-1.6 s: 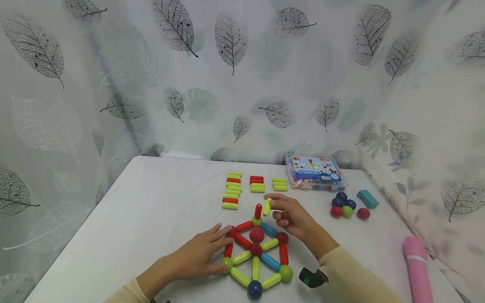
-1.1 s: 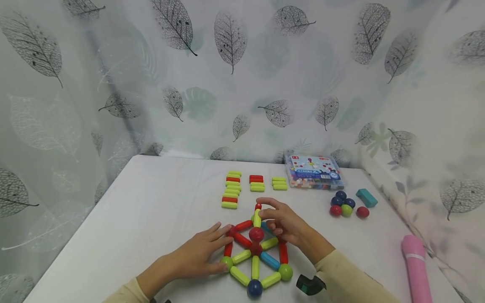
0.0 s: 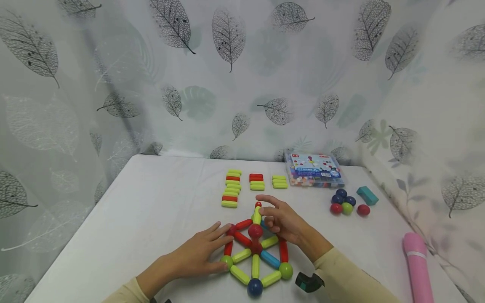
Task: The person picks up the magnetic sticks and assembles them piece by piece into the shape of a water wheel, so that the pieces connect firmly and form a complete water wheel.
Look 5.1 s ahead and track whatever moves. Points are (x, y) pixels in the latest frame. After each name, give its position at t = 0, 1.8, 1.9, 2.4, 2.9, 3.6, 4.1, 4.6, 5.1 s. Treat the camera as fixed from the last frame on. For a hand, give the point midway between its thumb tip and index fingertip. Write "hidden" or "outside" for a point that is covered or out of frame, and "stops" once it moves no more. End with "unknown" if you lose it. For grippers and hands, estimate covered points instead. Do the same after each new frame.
red magnetic ball: (336, 209) (330, 199) (312, 194) (260, 200) stops
yellow magnetic stick: (280, 185) (280, 185) (280, 185) (280, 185) (280, 185) (279, 187) (280, 191) (283, 213) (284, 226)
right hand: (260, 203) (325, 197) (312, 195) (262, 200) (279, 186) (283, 188) (283, 192) (284, 215) (287, 219)

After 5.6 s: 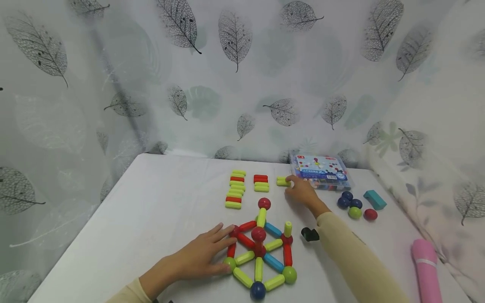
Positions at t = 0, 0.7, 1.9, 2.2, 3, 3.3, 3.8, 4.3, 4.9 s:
yellow magnetic stick: (283, 183) (288, 187) (276, 228) stops
red magnetic ball: (371, 215) (371, 215) (371, 215) (371, 213) (368, 198) (300, 213) (291, 218) (292, 222) (291, 225)
right hand: (288, 186) (292, 191) (374, 200) (378, 214) (357, 195) (301, 212) (291, 219) (288, 221) (294, 214)

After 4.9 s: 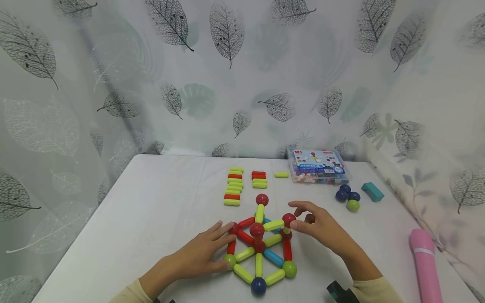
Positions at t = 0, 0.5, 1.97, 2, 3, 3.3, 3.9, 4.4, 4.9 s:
yellow magnetic stick: (282, 175) (281, 175) (276, 200) (276, 200) (274, 209) stops
yellow magnetic stick: (232, 202) (232, 202) (232, 202) (232, 202) (232, 202) (232, 202) (233, 203) (230, 205) (231, 219)
right hand: (292, 210) (288, 176) (280, 203) (280, 204) (287, 207) (295, 229) (287, 232) stops

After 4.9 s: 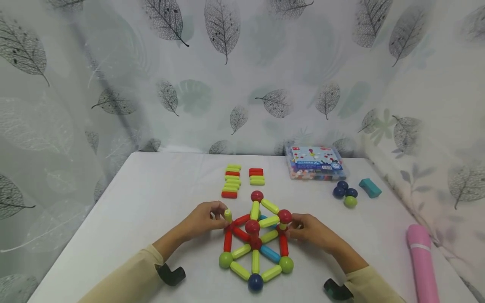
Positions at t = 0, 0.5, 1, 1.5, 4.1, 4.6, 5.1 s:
yellow magnetic stick: (255, 210) (255, 210) (255, 210) (255, 210) (266, 213) (269, 216) (268, 217)
red magnetic ball: (257, 196) (257, 196) (257, 196) (257, 196) (281, 208) (286, 214) (285, 215)
yellow magnetic stick: (283, 226) (283, 226) (283, 226) (283, 226) (280, 253) (275, 260) (275, 261)
yellow magnetic stick: (269, 221) (269, 221) (269, 221) (269, 221) (266, 229) (263, 231) (263, 233)
red magnetic ball: (284, 216) (284, 216) (284, 216) (284, 216) (282, 242) (276, 248) (276, 249)
yellow magnetic stick: (270, 206) (270, 206) (270, 206) (270, 206) (281, 224) (280, 230) (281, 230)
yellow magnetic stick: (228, 216) (228, 217) (228, 217) (228, 217) (250, 201) hidden hidden
red magnetic stick: (229, 194) (229, 195) (227, 199) (235, 210) (253, 203) stops
green magnetic ball: (350, 202) (350, 202) (350, 202) (350, 202) (350, 202) (349, 202) (318, 198)
left hand: (230, 220) (226, 196) (226, 199) (235, 209) (226, 220) (227, 226) (228, 233)
right hand: (285, 229) (285, 228) (284, 230) (284, 229) (287, 253) (357, 195) unknown

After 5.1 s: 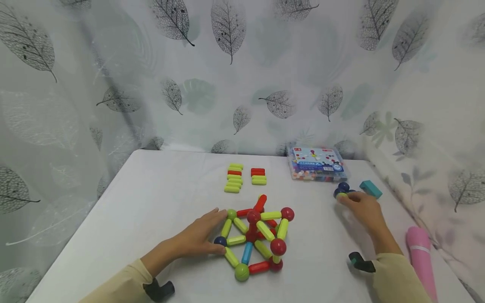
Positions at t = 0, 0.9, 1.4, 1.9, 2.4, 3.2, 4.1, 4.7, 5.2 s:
green magnetic ball: (319, 199) (263, 191) stops
yellow magnetic stick: (259, 182) (259, 182) (259, 182) (258, 182) (261, 183) (274, 200) stops

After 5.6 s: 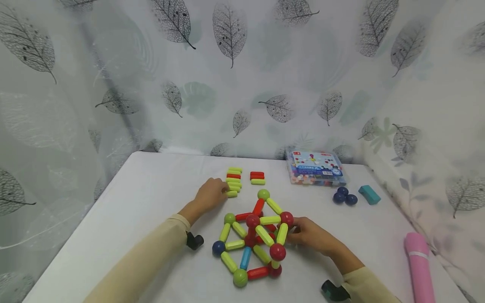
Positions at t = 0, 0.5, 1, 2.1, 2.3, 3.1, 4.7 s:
yellow magnetic stick: (230, 194) (221, 199) (229, 212) stops
yellow magnetic stick: (234, 189) (234, 189) (234, 189) (234, 189) (234, 189) (229, 193) (239, 210)
left hand: (229, 194) (224, 201) (233, 214) (232, 211) (228, 209) (229, 193) (244, 284)
right hand: (283, 234) (283, 234) (283, 234) (289, 221) (293, 212) (279, 237) (291, 219)

